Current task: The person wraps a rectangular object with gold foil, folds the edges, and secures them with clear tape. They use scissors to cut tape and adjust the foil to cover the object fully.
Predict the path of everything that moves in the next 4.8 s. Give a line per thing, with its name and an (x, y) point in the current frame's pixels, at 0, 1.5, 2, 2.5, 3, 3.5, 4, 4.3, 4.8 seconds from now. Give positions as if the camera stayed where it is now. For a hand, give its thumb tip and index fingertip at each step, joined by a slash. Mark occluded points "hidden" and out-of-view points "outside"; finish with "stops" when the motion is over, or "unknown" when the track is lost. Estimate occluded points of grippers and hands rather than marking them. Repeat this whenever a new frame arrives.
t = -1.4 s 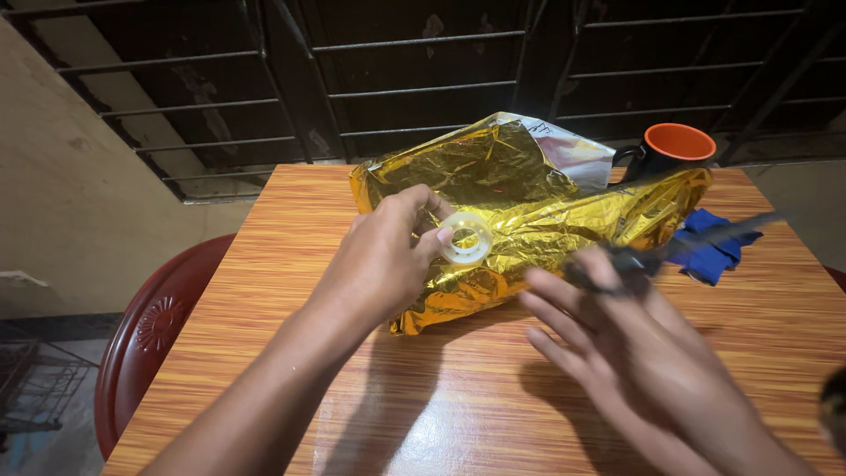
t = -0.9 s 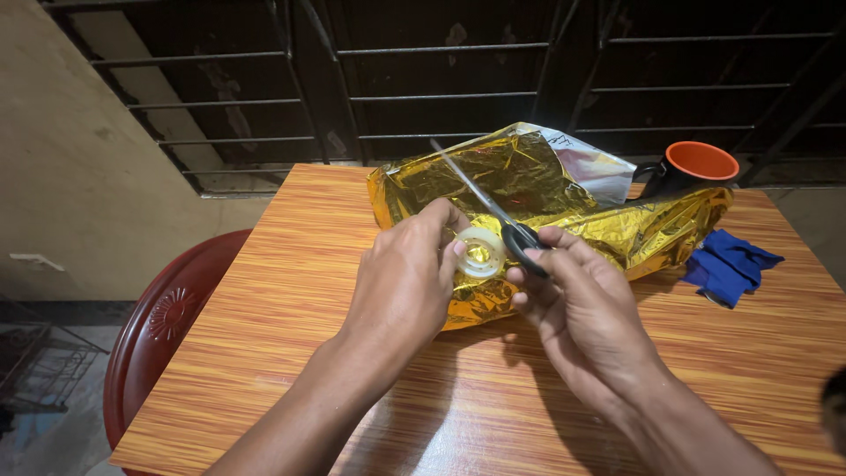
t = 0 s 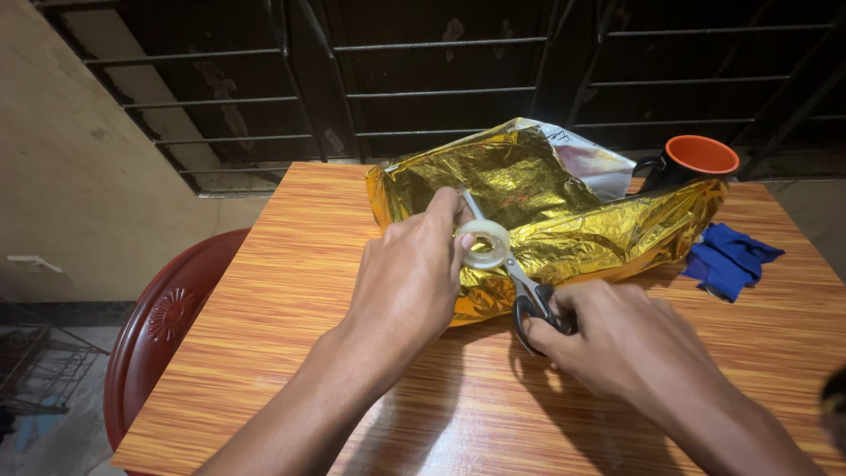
roll of clear tape: (482, 245) (489, 245) (496, 242) (502, 247) (495, 232) (497, 230) (490, 230) stops
black-handled scissors: (518, 278) (534, 375) (559, 380) (546, 362) (546, 358) (529, 345) (508, 323) (494, 308) (487, 300)
left hand: (466, 233)/(453, 231) (479, 239)/(460, 222) (493, 238)/(473, 225) (501, 244)/(501, 244) (513, 242)/(503, 222) (522, 241)/(509, 203) (511, 243)/(493, 220) (511, 239)/(490, 216) (503, 240)/(482, 222)
right hand: (526, 329)/(569, 358) (555, 434)/outside (563, 451)/outside (553, 437)/outside (549, 434)/outside (538, 416)/outside (517, 387)/(586, 456) (503, 361)/(577, 427) (500, 351)/(577, 417)

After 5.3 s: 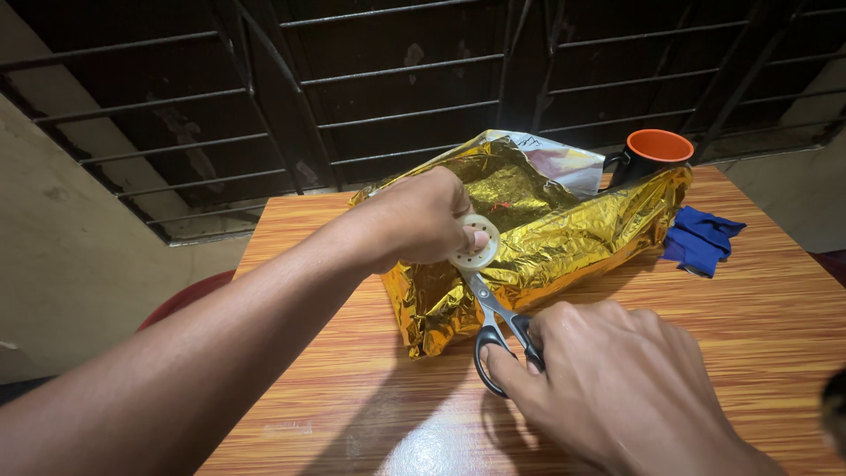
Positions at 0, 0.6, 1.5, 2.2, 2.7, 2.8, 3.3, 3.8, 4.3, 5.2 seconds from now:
red box wrapped in gold foil: (498, 238) (498, 238) (498, 238) (490, 229) (442, 257) (435, 259) (426, 263) (419, 284) (424, 282) (418, 287)
roll of clear tape: (475, 243) (349, 303) (320, 366) (309, 357) stops
black-handled scissors: (488, 299) (647, 266) (725, 347) (701, 346) stops
left hand: (490, 242)/(469, 234) (358, 299)/(343, 289) (312, 342)/(303, 322) (448, 318)/(446, 237) (300, 257)/(356, 215) (289, 252)/(322, 189) (377, 239)/(355, 234) (433, 236)/(407, 182) (499, 249)/(483, 207) (495, 234)/(482, 205)
right hand: (505, 352)/(587, 395) (659, 321)/(686, 353) (728, 395)/(771, 420) (670, 266)/(699, 272) (599, 190)/(611, 194) (569, 183)/(576, 181) (510, 195)/(501, 203) (530, 267)/(537, 245) (539, 252)/(543, 246) (518, 276)/(514, 261)

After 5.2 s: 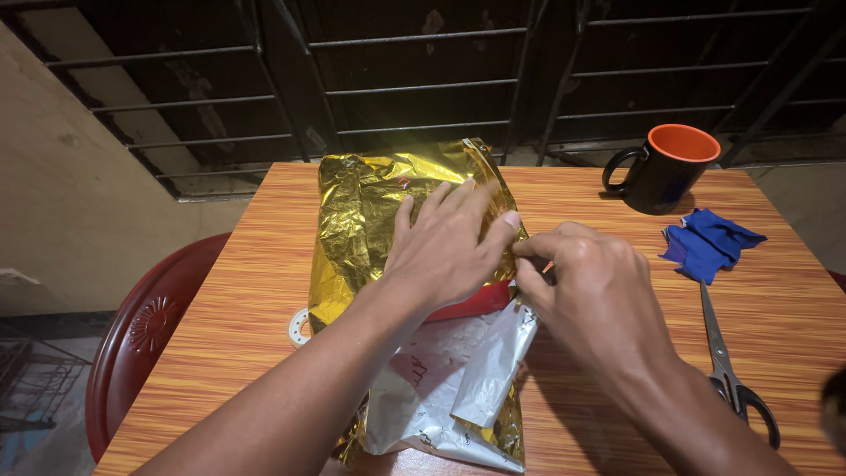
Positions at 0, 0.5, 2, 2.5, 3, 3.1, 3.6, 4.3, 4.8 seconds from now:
red box wrapped in gold foil: (420, 268) (419, 266) (415, 266) (409, 273) (411, 264) (410, 259) (416, 259) (418, 260) (416, 250)
left hand: (507, 219)/(497, 186) (501, 228)/(505, 202) (496, 257)/(500, 228) (269, 303)/(304, 251) (326, 341)/(339, 315) (323, 335)/(324, 316) (325, 327)/(336, 278) (344, 365)/(362, 336) (338, 295)/(326, 269)
right hand: (526, 265)/(524, 250) (557, 266)/(534, 228) (546, 270)/(536, 252) (551, 288)/(517, 251) (511, 320)/(485, 295) (503, 329)/(483, 295) (484, 406)/(476, 316) (496, 351)/(499, 329) (509, 334)/(500, 313)

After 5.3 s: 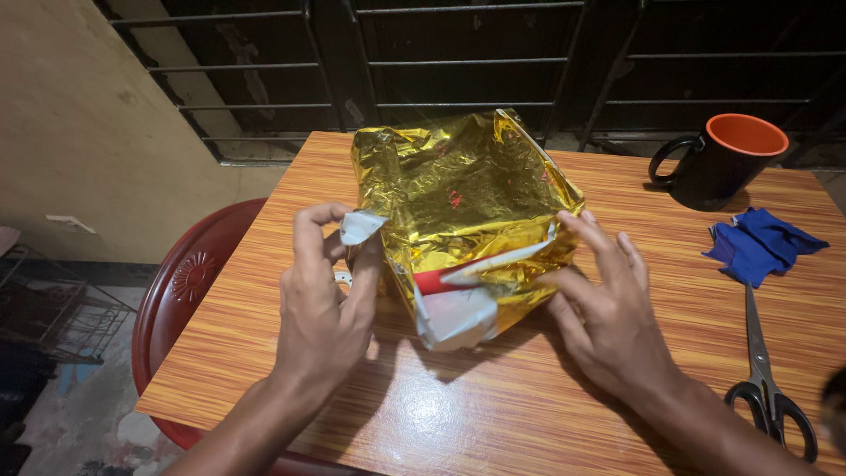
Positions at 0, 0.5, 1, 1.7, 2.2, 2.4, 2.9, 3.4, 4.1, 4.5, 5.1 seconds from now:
red box wrapped in gold foil: (463, 222) (464, 211) (459, 211) (461, 208) (465, 203) (466, 203) (477, 216) (481, 217) (480, 207) stops
left hand: (373, 245)/(348, 213) (415, 267)/(404, 252) (409, 206)/(388, 212) (477, 269)/(467, 196) (540, 220)/(553, 217) (554, 265)/(536, 201) (420, 292)/(470, 300) (451, 278)/(466, 266) (392, 201)/(384, 215) (407, 202)/(399, 212) (491, 238)/(463, 210)
right hand: (547, 300)/(545, 288) (553, 255)/(558, 256) (559, 222)/(564, 232) (563, 226)/(570, 193) (566, 255)/(559, 225) (573, 257)/(573, 233) (660, 235)/(627, 216) (631, 224)/(628, 214) (665, 157)/(644, 166) (574, 156)/(563, 164) (563, 154)/(554, 163)

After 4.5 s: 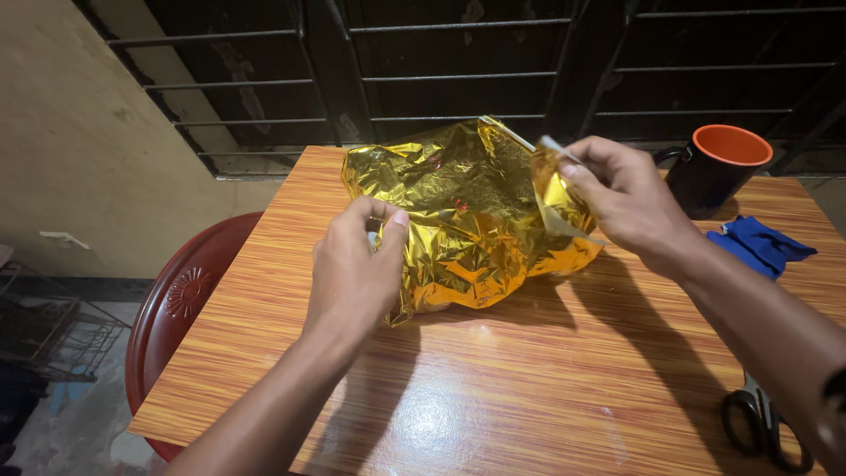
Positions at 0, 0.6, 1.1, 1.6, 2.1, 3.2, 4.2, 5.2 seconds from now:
red box wrapped in gold foil: (465, 221) (468, 218) (477, 220) (466, 225) (482, 238) (483, 246) (482, 253) (501, 252)
left hand: (401, 214)/(394, 224) (484, 248)/(456, 222) (487, 277)/(478, 269) (568, 207)/(527, 189) (534, 191)/(570, 175) (562, 150)/(561, 125) (469, 190)/(410, 176) (581, 178)/(575, 170)
right hand: (563, 168)/(552, 176) (552, 166)/(544, 175) (613, 155)/(606, 178) (592, 208)/(599, 196) (601, 212)/(597, 202) (550, 263)/(582, 228) (599, 216)/(590, 198) (626, 197)/(609, 199)

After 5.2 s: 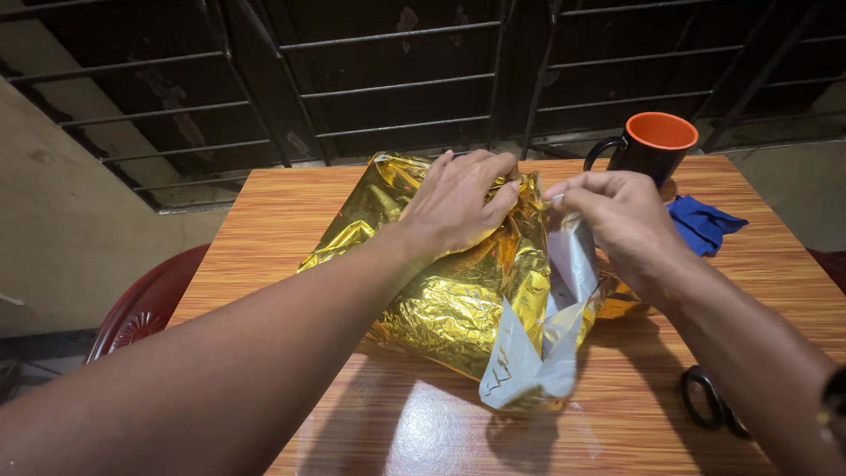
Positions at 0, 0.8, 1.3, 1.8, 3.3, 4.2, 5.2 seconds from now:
red box wrapped in gold foil: (449, 264) (447, 268) (447, 264) (446, 267) (442, 270) (430, 269) (429, 270)
left hand: (514, 183)/(509, 173) (530, 181)/(517, 190) (534, 208)/(521, 184) (530, 210)/(521, 186) (505, 236)/(524, 183) (502, 240)/(524, 181) (501, 222)/(508, 170)
right hand: (559, 196)/(544, 199) (508, 240)/(511, 229) (670, 243)/(687, 262) (601, 257)/(613, 278) (559, 196)/(546, 198) (495, 351)/(494, 299) (548, 396)/(563, 335)

